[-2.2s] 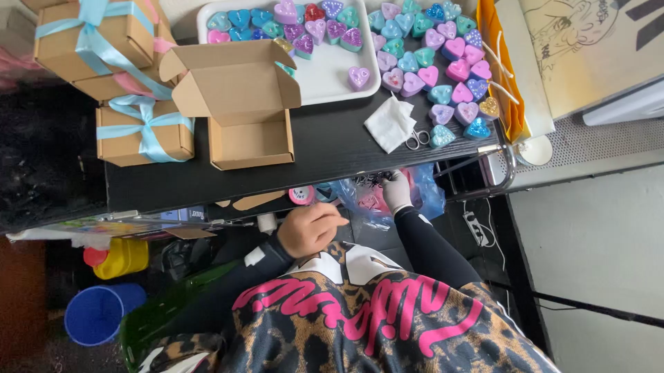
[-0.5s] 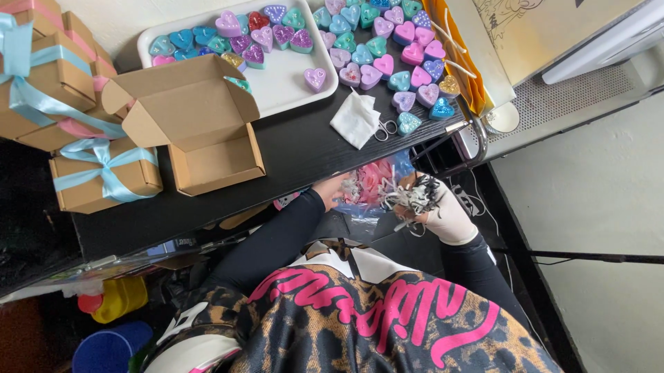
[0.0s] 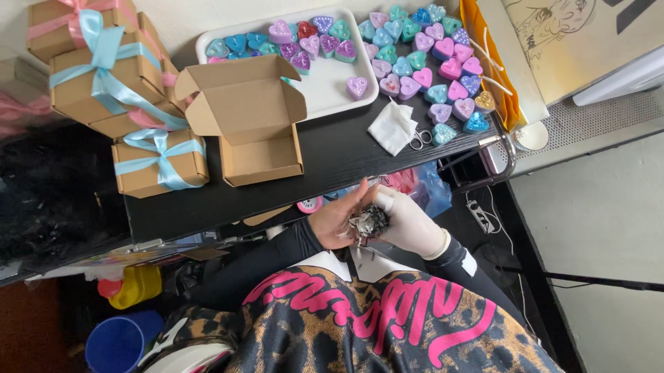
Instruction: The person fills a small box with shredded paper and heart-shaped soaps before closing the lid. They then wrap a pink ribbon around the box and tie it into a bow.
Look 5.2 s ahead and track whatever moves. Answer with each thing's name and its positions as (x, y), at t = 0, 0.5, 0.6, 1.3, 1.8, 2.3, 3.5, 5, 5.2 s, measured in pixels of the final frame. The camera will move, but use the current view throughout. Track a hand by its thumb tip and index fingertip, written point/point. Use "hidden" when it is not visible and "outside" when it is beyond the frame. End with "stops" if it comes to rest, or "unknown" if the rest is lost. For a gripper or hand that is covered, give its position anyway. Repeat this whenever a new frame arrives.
bunch of black and white shredded paper: (369, 222) (326, 196) (311, 189) (316, 200) hidden hidden (329, 150) (255, 161) (260, 166)
left hand: (364, 182)/(395, 197) (325, 190)/(340, 176) (311, 186)/(326, 169) (309, 167)/(347, 157) (324, 162)/(358, 144) (289, 126)/(334, 98) (310, 126)/(325, 126) (266, 172)/(253, 128) (259, 175)/(248, 166)
right hand: (363, 236)/(362, 210) (352, 219)/(345, 185) (366, 206)/(367, 178) (310, 204)/(291, 166) (309, 226)/(288, 184) (306, 231)/(286, 202) (326, 205)/(307, 201) (328, 200)/(320, 153) (313, 199)/(300, 182)

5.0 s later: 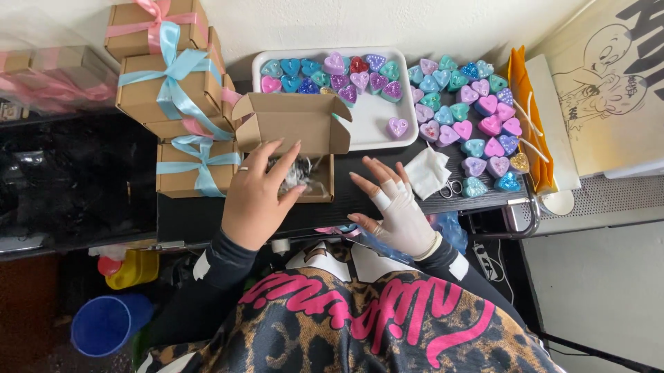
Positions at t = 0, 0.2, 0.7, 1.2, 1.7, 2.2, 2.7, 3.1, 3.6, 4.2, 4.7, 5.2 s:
open small cardboard box: (295, 149) (294, 154) (333, 166) (340, 165) (335, 165) (335, 163) (340, 159) (341, 159) (340, 161) (337, 158) (333, 163) (336, 167)
bunch of black and white shredded paper: (293, 174) (294, 178) (331, 186) (332, 180) (332, 181) (336, 186) (337, 183) (343, 179) (345, 184) (334, 181) (327, 183) (325, 191)
left hand: (300, 185)/(298, 143) (291, 186)/(283, 176) (326, 212)/(323, 201) (334, 221)/(327, 201) (333, 219)/(329, 196) (334, 222)/(327, 197) (333, 219)/(321, 201) (344, 223)/(345, 195) (341, 223)/(338, 196) (334, 219)/(324, 196) (325, 219)/(274, 159) (324, 222)/(277, 159)
right hand: (352, 221)/(354, 175) (337, 218)/(330, 200) (357, 217)/(347, 200) (345, 223)/(339, 196) (343, 224)/(336, 193) (351, 217)/(346, 193) (354, 213)/(355, 194) (358, 213)/(359, 191) (357, 215)/(357, 192) (350, 216)/(347, 195) (320, 214)/(324, 207) (325, 192)/(329, 178)

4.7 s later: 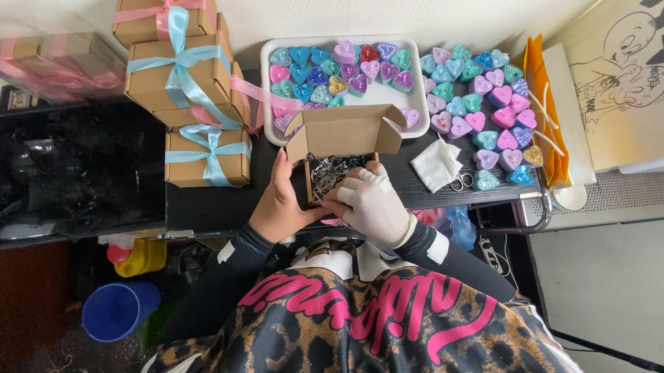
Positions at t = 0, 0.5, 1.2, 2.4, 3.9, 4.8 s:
open small cardboard box: (341, 154) (345, 158) (348, 163) (346, 165) (351, 164) (355, 166)
bunch of black and white shredded paper: (334, 176) (331, 184) (330, 189) (339, 186) (337, 184) (353, 188)
left hand: (331, 212)/(280, 151) (329, 215)/(283, 150) (331, 219)/(288, 156) (328, 214)/(288, 149) (332, 214)/(293, 151) (333, 217)/(296, 151)
right hand: (326, 207)/(330, 201) (331, 185)/(336, 171) (331, 195)/(332, 186) (341, 224)/(335, 181) (334, 211)/(331, 202) (361, 227)/(377, 184)

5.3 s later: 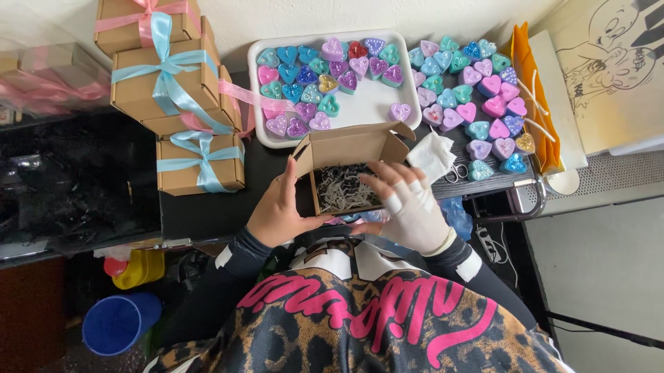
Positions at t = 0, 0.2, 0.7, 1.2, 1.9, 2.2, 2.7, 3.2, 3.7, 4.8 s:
open small cardboard box: (347, 167) (347, 166) (346, 164) (315, 162) (333, 155) (334, 159) (334, 158) (333, 156) (324, 154) (330, 156)
gold glitter heart soap: (525, 143) (525, 143) (525, 143) (525, 143) (525, 143) (531, 149) (535, 153) (543, 155) (388, 193) (383, 181)
white wiping cloth: (432, 155) (432, 155) (432, 155) (435, 159) (414, 162) stops
left hand: (330, 220)/(286, 155) (331, 219)/(288, 156) (327, 214)/(283, 154) (304, 213)/(245, 158) (315, 205)/(263, 152) (316, 206)/(265, 151) (318, 208)/(264, 147) (317, 205)/(263, 147) (311, 203)/(245, 143) (314, 204)/(252, 141)
right hand: (354, 232)/(365, 173) (335, 230)/(330, 178) (339, 222)/(338, 188) (418, 202)/(444, 166) (539, 157)/(559, 160) (529, 158)/(557, 152) (523, 156)/(550, 145) (525, 154)/(555, 151) (379, 202)/(400, 190) (476, 190)/(500, 184)

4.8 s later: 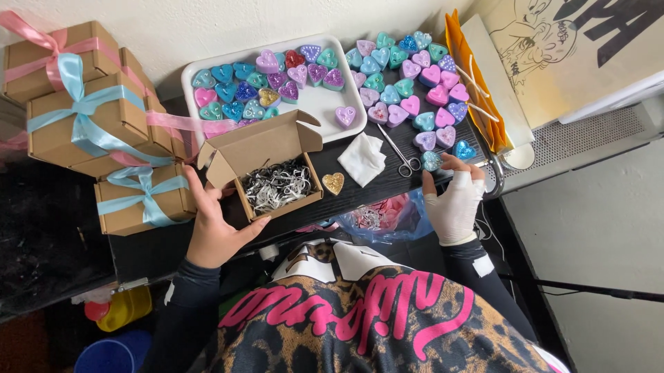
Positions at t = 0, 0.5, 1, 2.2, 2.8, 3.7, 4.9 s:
open small cardboard box: (272, 166) (270, 165) (273, 166) (246, 167) stops
gold glitter heart soap: (333, 183) (333, 183) (333, 183) (333, 183) (337, 182) (307, 200) (300, 210)
light teal glitter heart soap: (432, 162) (430, 173) (370, 192) (352, 177) stops
white wiping cloth: (362, 159) (362, 159) (362, 159) (361, 146) (399, 139) (335, 221) (332, 231)
left hand: (265, 216)/(185, 164) (267, 216)/(185, 165) (266, 216)/(185, 165) (337, 205)/(339, 170) (339, 197)/(335, 167) (317, 215)/(286, 174) (306, 227)/(295, 192)
right hand: (425, 176)/(445, 167) (412, 184)/(440, 161) (361, 210)/(378, 179) (364, 156)/(373, 135) (386, 160)/(399, 156) (355, 236)/(335, 225) (349, 234)/(335, 225)

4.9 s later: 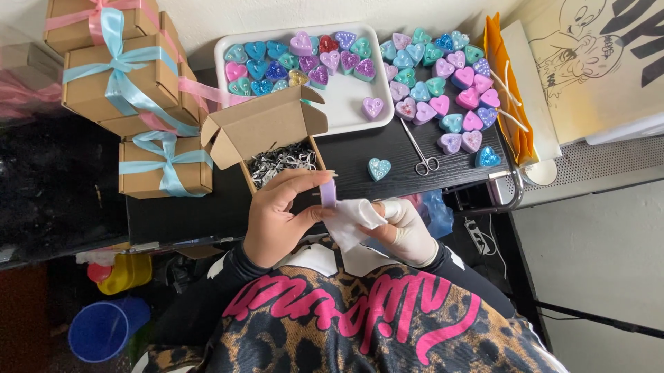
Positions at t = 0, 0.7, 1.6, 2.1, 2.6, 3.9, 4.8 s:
gold glitter heart soap: (328, 194) (329, 203) (324, 204) (266, 181) (273, 174) (284, 176) (284, 176)
light teal glitter heart soap: (379, 168) (379, 168) (379, 168) (379, 168) (379, 168) (396, 180) (357, 185)
white wiping cloth: (353, 221) (362, 195) (344, 199) (357, 202) (357, 210) (415, 171) (378, 216)
left hand: (332, 212)/(326, 175) (328, 219)/(336, 208) (336, 219)/(296, 159) (285, 187)/(264, 168) (302, 189)/(265, 170) (400, 199)/(403, 151) (364, 204)/(365, 167)
right hand: (371, 225)/(358, 215) (375, 200)/(361, 180) (360, 219)/(342, 195) (373, 207)/(356, 194) (372, 215)/(357, 202) (416, 186)/(413, 167) (401, 232)/(380, 222)

